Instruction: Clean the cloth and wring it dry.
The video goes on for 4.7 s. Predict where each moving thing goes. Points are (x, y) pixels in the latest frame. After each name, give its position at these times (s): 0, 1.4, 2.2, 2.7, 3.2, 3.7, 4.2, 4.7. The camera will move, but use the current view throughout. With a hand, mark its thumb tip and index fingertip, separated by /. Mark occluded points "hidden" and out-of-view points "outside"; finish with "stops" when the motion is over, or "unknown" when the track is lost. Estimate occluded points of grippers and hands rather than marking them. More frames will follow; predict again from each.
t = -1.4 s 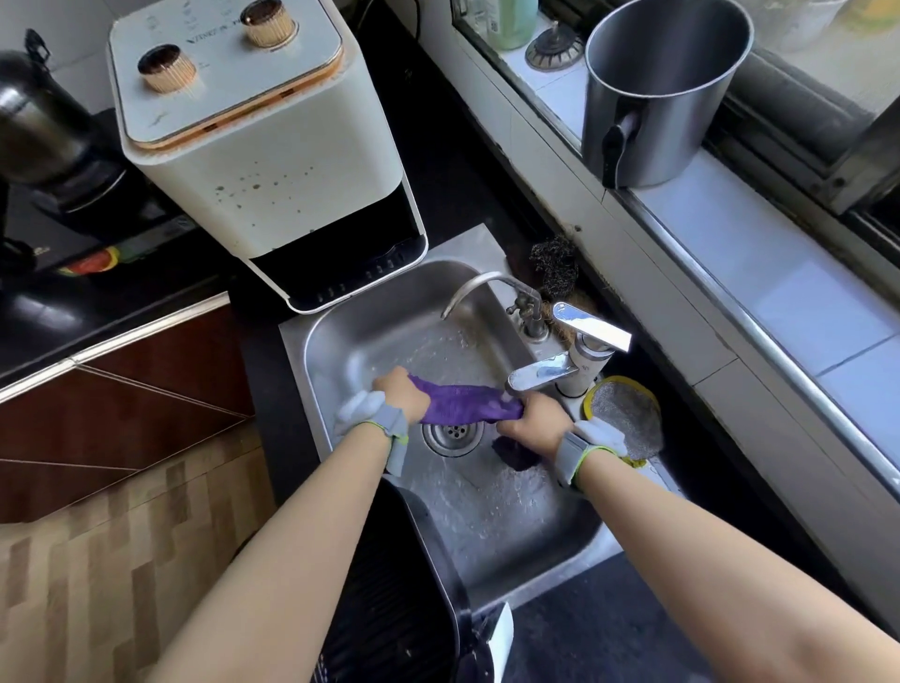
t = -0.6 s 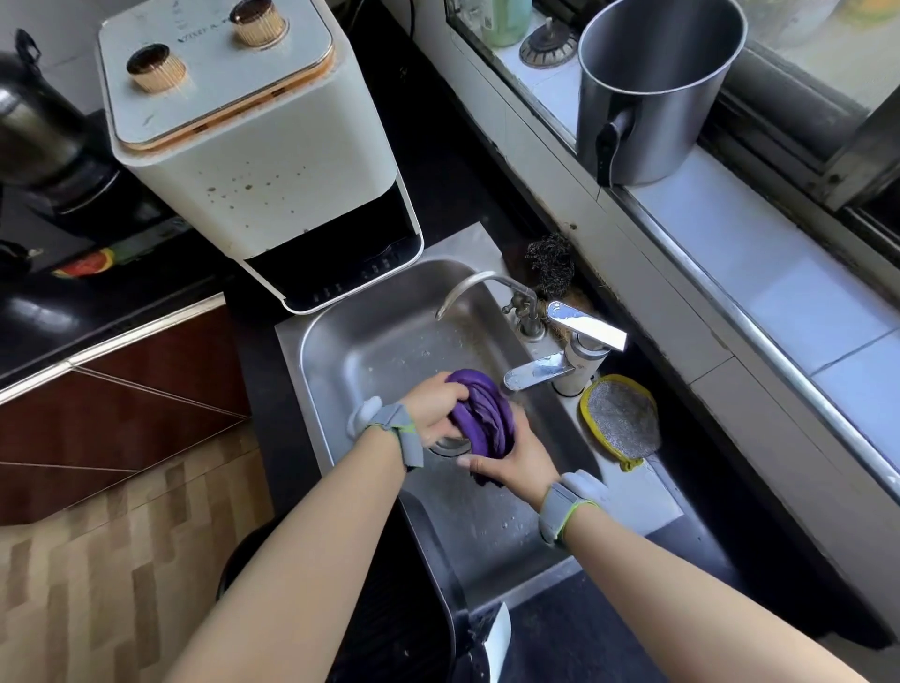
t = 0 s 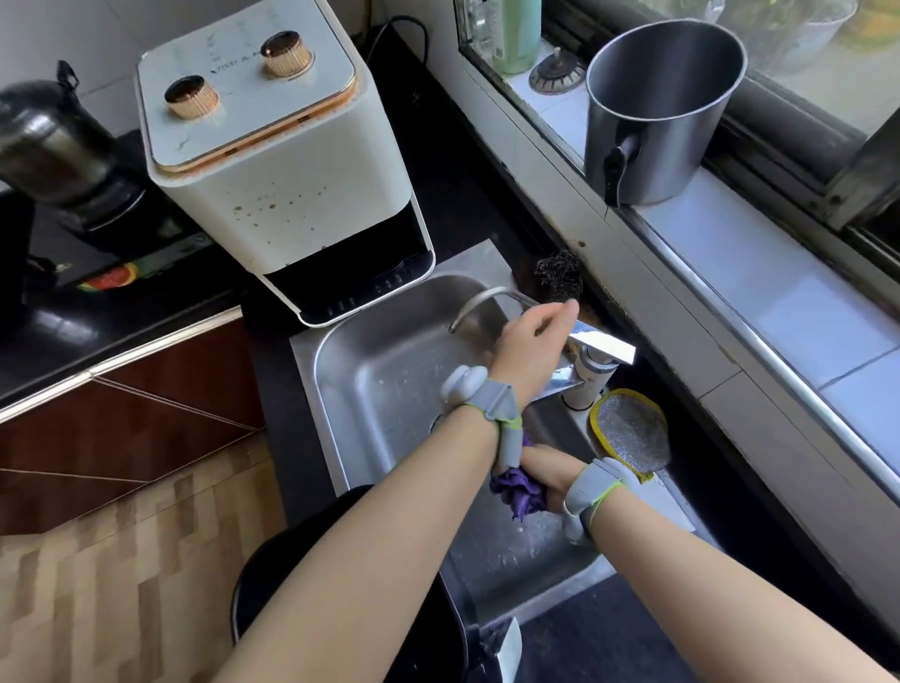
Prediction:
purple cloth: (517, 490) (407, 426) (431, 434) (416, 427) (420, 418) (435, 446) (466, 461) (451, 440)
left hand: (568, 302)/(573, 310) (376, 421)/(372, 423) (410, 433)/(422, 367) (396, 424)/(395, 425) (409, 450)/(402, 437) (422, 430)/(408, 404) (409, 413)/(404, 395) (446, 402)/(446, 403)
right hand: (499, 472)/(498, 477) (416, 445)/(416, 428) unknown

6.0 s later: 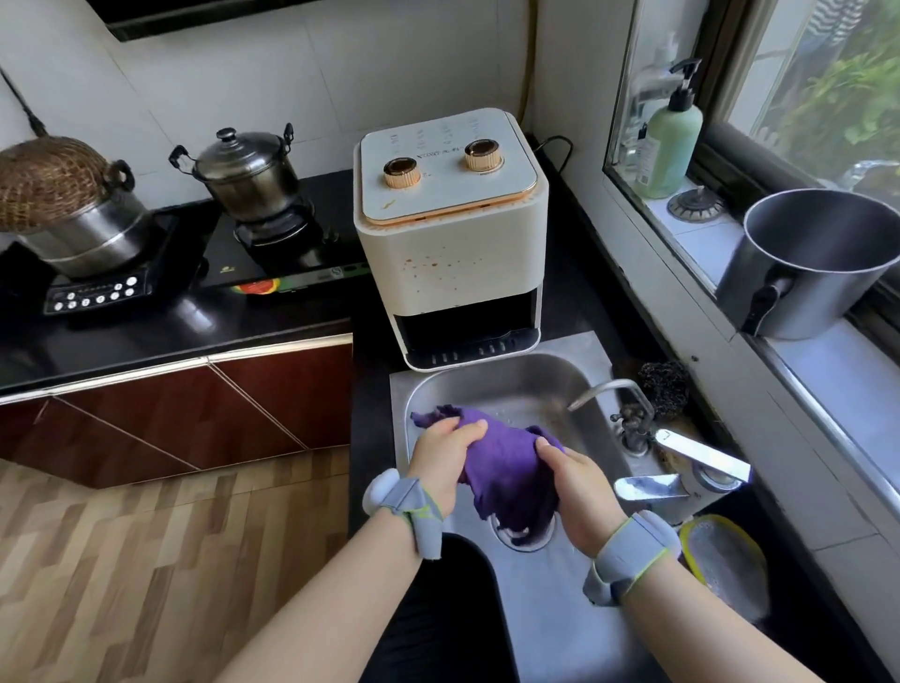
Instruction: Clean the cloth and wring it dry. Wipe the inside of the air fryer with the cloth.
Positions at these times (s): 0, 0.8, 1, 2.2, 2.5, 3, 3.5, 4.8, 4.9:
purple cloth: (503, 468) (462, 437) (475, 377) (456, 341) (452, 333) (450, 330) hidden (508, 346) (519, 348)
left hand: (485, 425)/(488, 424) (424, 396)/(421, 382) (418, 394)/(418, 353) (423, 385)/(422, 346) (428, 385)/(422, 349) (434, 368)/(415, 350) (426, 373)/(417, 346) (434, 378)/(422, 345) (434, 376)/(421, 345)
right hand: (533, 440)/(520, 448) (466, 431)/(464, 395) (479, 374)/(491, 346) (450, 311)/(456, 311) (427, 333)/(453, 312) (442, 321)/(450, 296) (448, 309)/(452, 295) (510, 347)/(520, 334) (522, 346)/(529, 335)

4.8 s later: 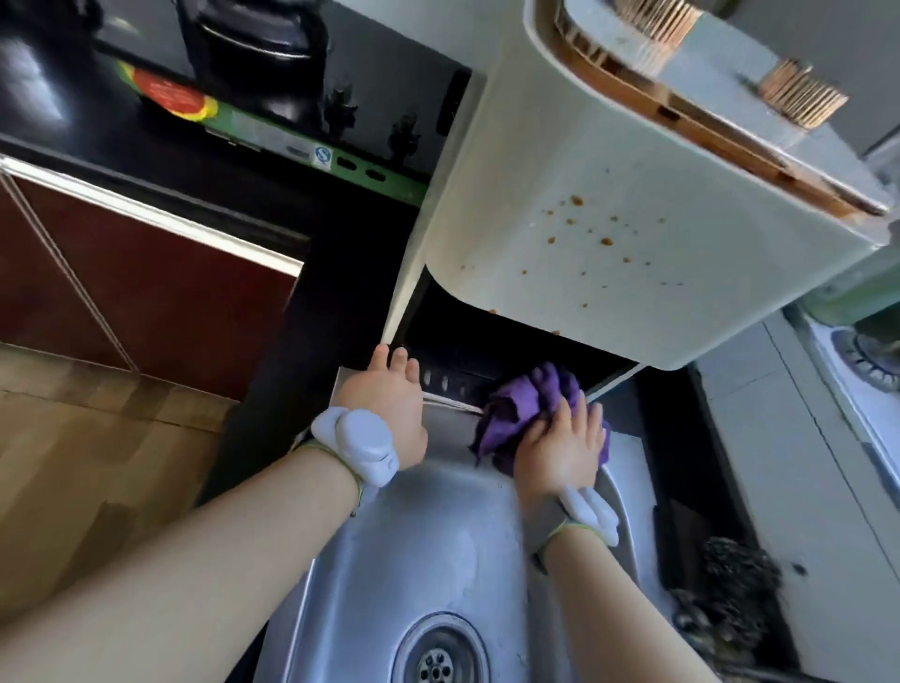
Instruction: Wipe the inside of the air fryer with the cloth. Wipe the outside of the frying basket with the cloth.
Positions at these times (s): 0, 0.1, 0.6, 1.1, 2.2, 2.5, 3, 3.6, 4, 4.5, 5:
purple cloth: (532, 408) (542, 416) (549, 418) (443, 438) outside hidden hidden hidden hidden hidden hidden
left hand: (414, 412)/(413, 347) (415, 410)/(414, 345) (415, 403)/(412, 346) (416, 416)/(413, 366) unknown
right hand: (542, 417)/(552, 397) (553, 420)/(560, 404) (546, 422)/(546, 411) (467, 437)/(454, 416) outside outside unknown

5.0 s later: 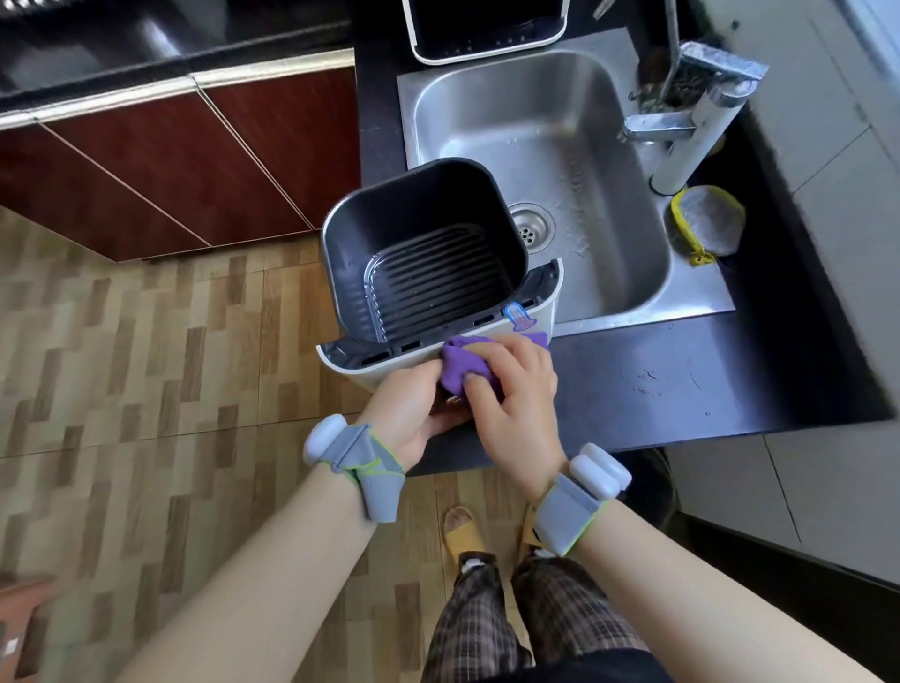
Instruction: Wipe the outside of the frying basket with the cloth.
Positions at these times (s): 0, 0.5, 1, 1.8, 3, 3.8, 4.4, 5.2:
purple cloth: (471, 360) (497, 357) (510, 373) (511, 395) (678, 203) (555, 154) (586, 91) outside
black frying basket with white front and handle: (433, 279) (428, 275) (430, 278) (435, 276) (528, 187) (503, 128) (507, 90) (533, 58)
left hand: (466, 367)/(483, 358) (443, 355)/(454, 358) (463, 347)/(484, 348) (439, 368)/(437, 388) (474, 142)/(467, 176) (465, 113)/(476, 119) (488, 69)/(498, 73) (488, 37)/(508, 43)
right hand: (472, 367)/(457, 351) (504, 355)/(494, 359) (467, 381)/(464, 359) (488, 416)/(485, 367) (728, 132)/(730, 118) (474, 185)/(476, 140) (540, 75)/(548, 51) outside

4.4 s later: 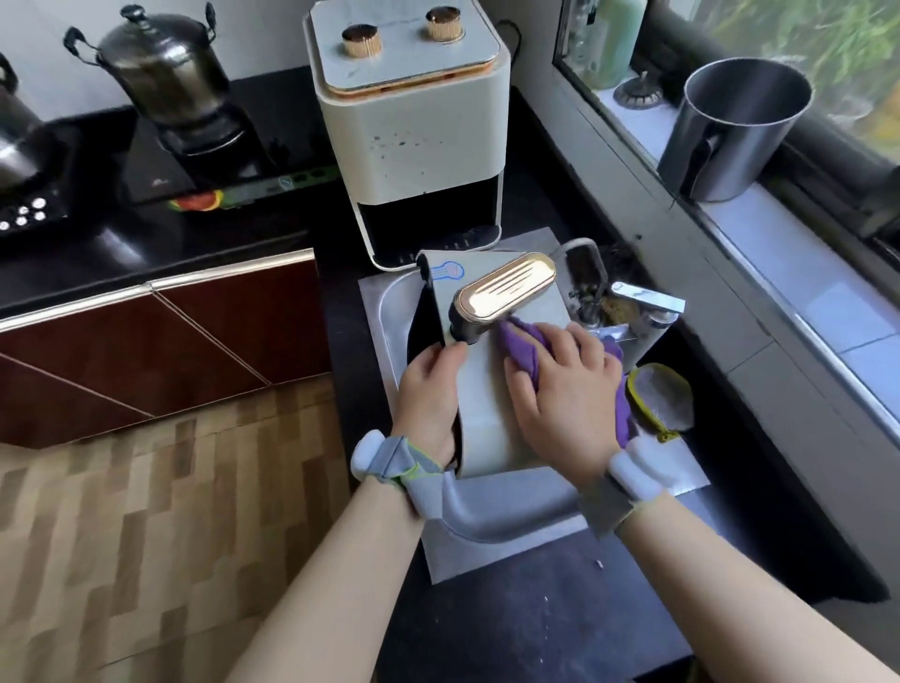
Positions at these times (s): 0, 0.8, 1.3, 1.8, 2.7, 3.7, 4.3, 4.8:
purple cloth: (555, 366) (572, 352) (540, 382) (528, 387) (522, 350) (577, 398) (572, 368) (542, 375)
black frying basket with white front and handle: (485, 363) (505, 342) (496, 356) (498, 356) (508, 345) (525, 396) (515, 414) (499, 410)
left hand: (465, 345)/(475, 352) (463, 327)/(482, 334) (476, 341)/(493, 333) (475, 340)/(489, 333) (437, 309)/(488, 329) (496, 402)/(506, 371) (471, 417)/(490, 381) (454, 400)/(471, 380)
right hand: (515, 359)/(514, 327) (571, 287)/(538, 307) (516, 327)/(535, 280) (501, 347)/(562, 277) (480, 422)/(449, 347) (520, 350)/(504, 286) (504, 284)/(484, 253) (489, 304)/(473, 262)

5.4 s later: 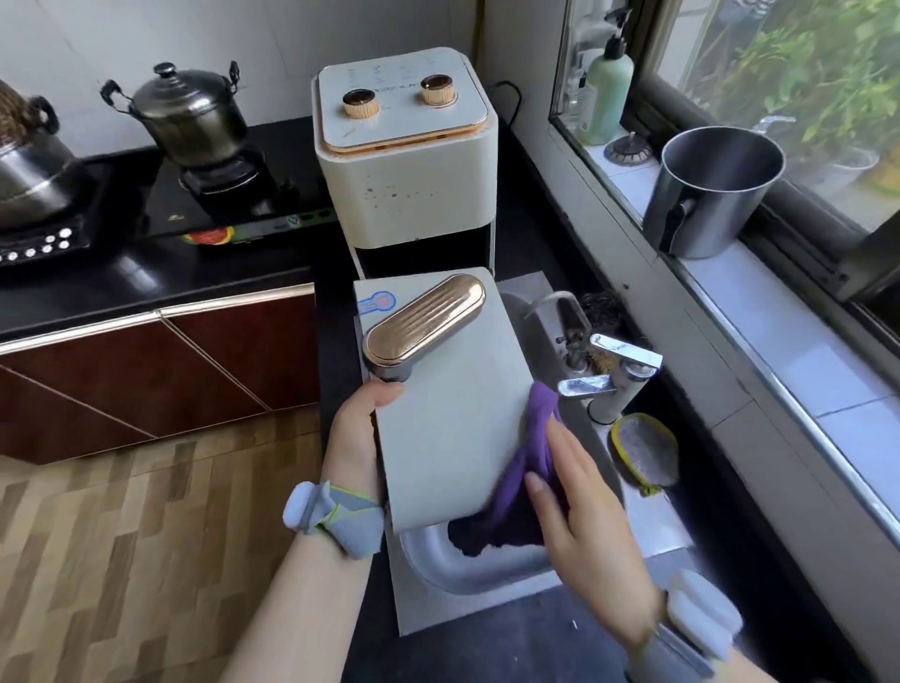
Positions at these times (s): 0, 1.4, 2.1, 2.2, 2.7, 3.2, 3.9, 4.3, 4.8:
purple cloth: (523, 479) (557, 449) (601, 467) (593, 475) (557, 530) (492, 513) (423, 509) (465, 505) (474, 490)
black frying basket with white front and handle: (443, 401) (454, 391) (458, 427) (455, 425) (426, 376) (418, 363) (410, 357) (443, 355) (465, 360)
left hand: (402, 391)/(406, 392) (412, 400)/(447, 390) (433, 420)/(447, 413) (451, 432)/(456, 410) (455, 421)/(451, 392) (431, 421)/(437, 389) (415, 413)/(421, 405) (449, 426)/(457, 405) (477, 425)/(482, 398)
right hand: (526, 470)/(531, 409) (584, 354)/(568, 329) (579, 368)/(571, 357) (553, 383)/(553, 345) (491, 425)/(496, 447) (423, 437)/(433, 445) (416, 428)/(417, 450) (454, 440)/(460, 461) (475, 429)/(478, 448)

